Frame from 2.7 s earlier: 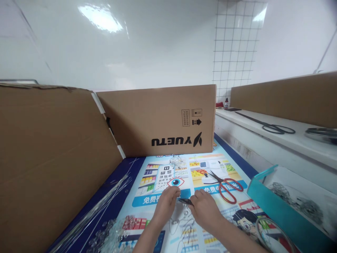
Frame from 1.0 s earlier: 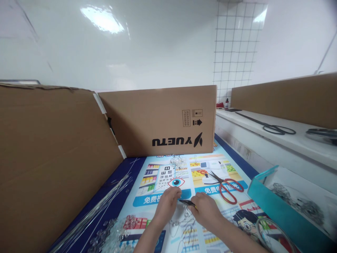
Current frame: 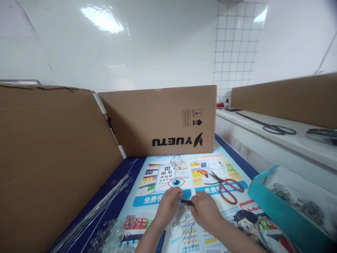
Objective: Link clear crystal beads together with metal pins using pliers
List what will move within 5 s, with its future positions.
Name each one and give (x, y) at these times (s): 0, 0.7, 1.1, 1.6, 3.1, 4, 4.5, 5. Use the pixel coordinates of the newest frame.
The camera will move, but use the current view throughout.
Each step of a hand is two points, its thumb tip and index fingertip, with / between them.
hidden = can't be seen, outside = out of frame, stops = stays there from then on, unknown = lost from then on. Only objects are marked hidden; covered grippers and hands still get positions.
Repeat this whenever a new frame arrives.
small pliers with dark jaws: (190, 203) (190, 203) (189, 203) (190, 203) (185, 216) stops
left hand: (180, 193)/(182, 198) (180, 194)/(183, 199) (180, 194)/(183, 199) (179, 193)/(182, 197) (171, 196)/(172, 199) (176, 198)/(176, 201) (176, 200)/(178, 203) (176, 200)/(178, 204)
right hand: (192, 206)/(194, 206) (193, 207)/(194, 206) (193, 207)/(194, 206) (193, 207)/(194, 205) (190, 220)/(190, 217) (194, 219)/(190, 218) stops

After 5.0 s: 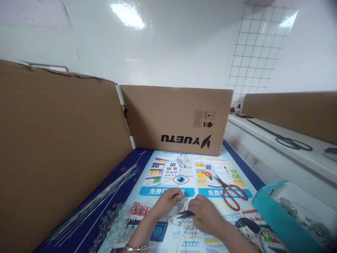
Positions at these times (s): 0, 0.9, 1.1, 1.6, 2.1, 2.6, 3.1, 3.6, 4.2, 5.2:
small pliers with dark jaws: (188, 214) (186, 215) (187, 215) (187, 216) (187, 217) (190, 208) (192, 205) (192, 206) (192, 209) (190, 208)
chain of clear crystal beads and metal pins: (181, 204) (181, 204) (180, 205) (179, 206) (178, 207) (178, 207) (179, 207) (180, 208) (180, 211) (180, 212)
left hand: (181, 197)/(182, 201) (180, 198)/(183, 202) (180, 199)/(182, 202) (179, 200)/(180, 203) (177, 202)/(179, 206) (177, 199)/(177, 201) (177, 199)/(179, 202) (176, 202)/(180, 200) (175, 207)/(179, 205) (176, 208)/(178, 206)
right hand: (196, 218)/(193, 216) (194, 219)/(190, 217) (194, 219)/(191, 217) (195, 219)/(193, 218) (195, 219)/(193, 218) (199, 212)/(195, 211) (200, 209)/(197, 210) (201, 209)/(198, 210) (201, 211)/(198, 213) (199, 210)/(196, 213)

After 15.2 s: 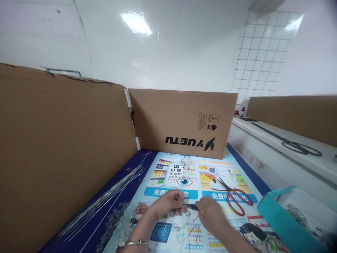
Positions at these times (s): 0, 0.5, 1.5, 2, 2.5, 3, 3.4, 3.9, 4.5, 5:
left hand: (184, 205)/(183, 202) (184, 205)/(184, 201) (177, 204)/(184, 199) stops

